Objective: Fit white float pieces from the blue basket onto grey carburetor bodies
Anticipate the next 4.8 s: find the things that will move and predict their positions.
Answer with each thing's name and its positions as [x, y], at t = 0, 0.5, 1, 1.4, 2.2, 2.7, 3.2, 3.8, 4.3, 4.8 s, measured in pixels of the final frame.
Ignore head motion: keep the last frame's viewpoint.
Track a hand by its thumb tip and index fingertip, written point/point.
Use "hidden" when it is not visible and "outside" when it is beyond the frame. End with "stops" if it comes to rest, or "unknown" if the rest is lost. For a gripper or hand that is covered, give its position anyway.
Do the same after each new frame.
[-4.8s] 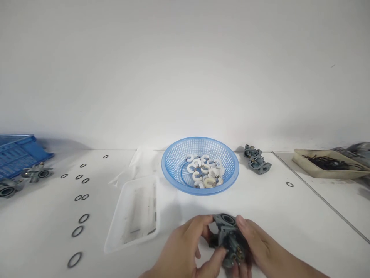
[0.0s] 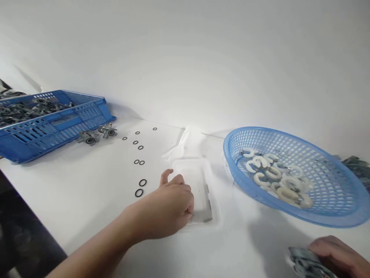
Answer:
translucent white plastic tray: [195, 193] [186, 207] [173, 195] stops
left hand: [184, 210]/[182, 221] [184, 221]/[183, 219] [211, 231]/[220, 239] outside outside outside outside outside outside outside

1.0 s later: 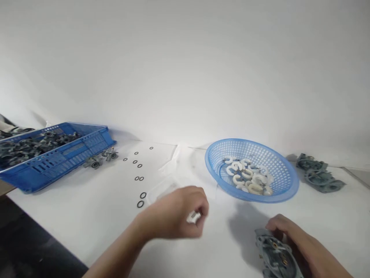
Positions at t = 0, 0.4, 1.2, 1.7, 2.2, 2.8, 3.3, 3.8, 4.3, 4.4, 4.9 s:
grey carburetor body: [276, 255] [283, 271] [292, 276] stops
small metal pin: hidden hidden [294, 253] [289, 248] [289, 249] [284, 247] hidden hidden hidden hidden hidden
left hand: [195, 219]/[200, 221] [273, 251]/[276, 252] [287, 260]/[298, 263] [283, 258]/[287, 248] [279, 255]/[280, 254] [272, 250]/[275, 256] [264, 243]/[268, 250] [267, 247]/[273, 251] [270, 249]/[275, 254] [270, 249]/[276, 253] [278, 253]/[276, 244]
right hand: [274, 277]/[268, 230] outside/[273, 249] [296, 254]/[300, 261] [296, 243]/[304, 261] [298, 246]/[306, 264] [290, 243]/[300, 262] [286, 243]/[296, 256] [287, 244]/[297, 258] [292, 250]/[304, 263] [294, 251]/[306, 263] [289, 247]/[298, 260]

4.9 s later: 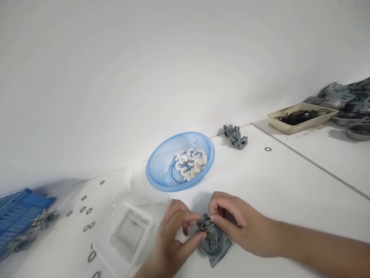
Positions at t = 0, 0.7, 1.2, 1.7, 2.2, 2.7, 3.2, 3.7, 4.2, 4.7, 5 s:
white horseshoe-shaped float: hidden hidden [182, 169] [181, 197] [191, 232] [202, 234] [199, 229] [188, 214] [198, 231] [204, 243] [205, 244]
small metal pin: hidden hidden hidden hidden hidden hidden hidden [210, 222] [210, 224] [212, 227] [212, 230]
left hand: [202, 230]/[200, 223] [188, 174]/[187, 168] [184, 173]/[183, 166] [185, 205]/[182, 186] [198, 252]/[194, 219] [206, 256]/[198, 225] [203, 248]/[200, 225] [189, 222]/[187, 206] [194, 231]/[194, 239] [213, 259]/[212, 236] [208, 259]/[207, 230]
right hand: [211, 218]/[219, 223] [209, 220]/[218, 224] [208, 219]/[218, 223] [208, 218]/[220, 225] [210, 214]/[221, 226] [212, 218]/[223, 229] [211, 217]/[221, 227] [211, 218]/[221, 229] [211, 218]/[220, 229] [214, 219]/[223, 230] [213, 223]/[224, 232]

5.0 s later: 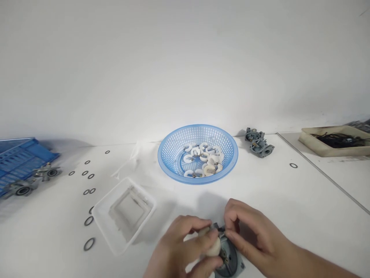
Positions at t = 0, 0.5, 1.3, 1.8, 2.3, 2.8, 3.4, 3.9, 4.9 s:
white horseshoe-shaped float: [212, 244] [217, 253] [222, 254] [224, 258] [225, 257] [225, 259] [222, 255] stops
left hand: [212, 260]/[217, 231] [226, 265]/[215, 243] [223, 253]/[224, 250] [223, 257]/[227, 251] [223, 257]/[228, 247] [224, 256]/[227, 246] [224, 255]/[222, 246] [224, 258]/[221, 249] [225, 262]/[220, 251]
right hand: [226, 226]/[236, 239] [227, 229]/[236, 243] [229, 234]/[238, 242] [231, 239]/[243, 245] [230, 237]/[240, 244] [231, 237]/[241, 244] [230, 236]/[239, 242] [230, 238]/[242, 246] [236, 238]/[243, 249]

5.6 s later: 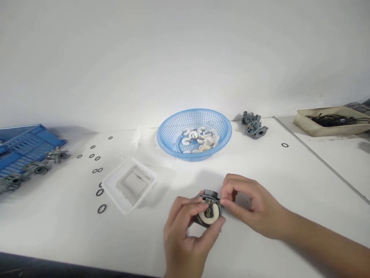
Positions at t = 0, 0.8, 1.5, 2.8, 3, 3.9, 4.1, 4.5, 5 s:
grey carburetor body: [210, 209] [209, 211] [211, 213] [212, 212] [212, 211] [215, 213] [213, 214] stops
white horseshoe-shaped float: [209, 213] [209, 217] [212, 217] [215, 213] [215, 212] [217, 216] [214, 217] stops
left hand: [215, 218]/[209, 208] [215, 219]/[209, 214] [215, 222]/[208, 207] [217, 220]/[210, 202] [217, 218]/[209, 200] [223, 221]/[212, 203] [222, 222]/[211, 205] [223, 225]/[212, 206] [221, 220]/[212, 207]
right hand: [221, 200]/[228, 208] [220, 203]/[230, 213] [218, 204]/[224, 212] [219, 200]/[226, 205] [218, 200]/[227, 206] [221, 203]/[227, 208] [222, 204]/[227, 210] [223, 208]/[231, 214] [222, 206]/[234, 218]

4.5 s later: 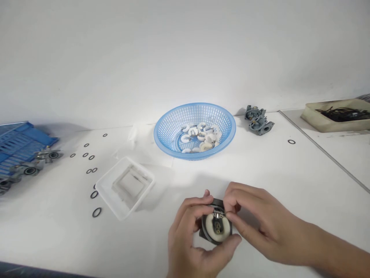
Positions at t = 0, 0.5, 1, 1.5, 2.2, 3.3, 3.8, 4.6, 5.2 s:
white horseshoe-shaped float: [218, 226] [219, 227] [220, 228] [219, 228] [218, 235] [218, 231] [219, 232] [216, 228] [217, 227]
left hand: [227, 232]/[216, 213] [225, 226]/[215, 214] [223, 226]/[218, 213] [231, 228]/[216, 213] [227, 231]/[207, 213] [224, 237]/[209, 214] [230, 231]/[211, 221] [223, 229]/[212, 216] [222, 228]/[214, 212]
right hand: [228, 214]/[237, 222] [227, 212]/[240, 225] [228, 216]/[241, 224] [223, 210]/[236, 221] [223, 216]/[234, 225] [225, 216]/[223, 219] [229, 217]/[232, 225] [222, 214]/[224, 217] [224, 215]/[222, 216]

